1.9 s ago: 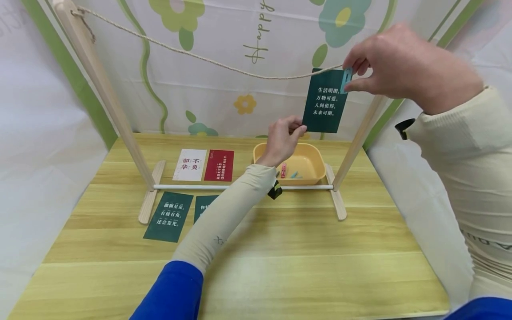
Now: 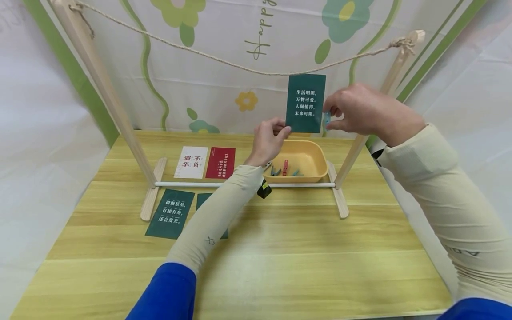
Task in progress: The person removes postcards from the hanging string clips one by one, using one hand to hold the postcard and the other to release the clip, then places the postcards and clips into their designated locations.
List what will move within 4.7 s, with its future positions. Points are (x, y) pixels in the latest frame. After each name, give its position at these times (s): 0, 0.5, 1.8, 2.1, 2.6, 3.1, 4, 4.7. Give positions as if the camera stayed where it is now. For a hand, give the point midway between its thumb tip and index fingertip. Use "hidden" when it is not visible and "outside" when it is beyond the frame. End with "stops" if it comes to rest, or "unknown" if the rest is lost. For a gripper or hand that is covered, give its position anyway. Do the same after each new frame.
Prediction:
dark green postcard with white text: (305, 104) (299, 106) (281, 114) (278, 118) (274, 123) (270, 133) (264, 141) (262, 150)
light blue clothespin: (327, 120) (326, 128) (320, 141) (318, 145) (315, 151) (310, 155) (304, 158) (301, 160)
left hand: (290, 127) (284, 128) (268, 134) (265, 138) (261, 142) (258, 150) (252, 159) (248, 169)
right hand: (328, 122) (327, 131) (320, 143) (319, 147) (317, 153) (311, 157) (305, 160) (302, 162)

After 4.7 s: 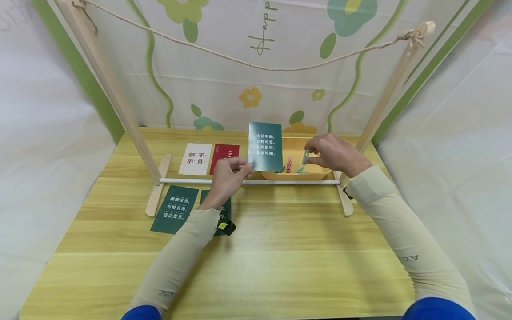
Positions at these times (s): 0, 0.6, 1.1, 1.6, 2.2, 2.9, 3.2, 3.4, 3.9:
dark green postcard with white text: (266, 147) (264, 154) (262, 162) (260, 170) (258, 181) (257, 194) (257, 201) (256, 204) (253, 208)
left hand: (252, 166) (250, 173) (248, 183) (247, 191) (245, 202) (244, 216) (244, 222) (244, 225) (241, 228)

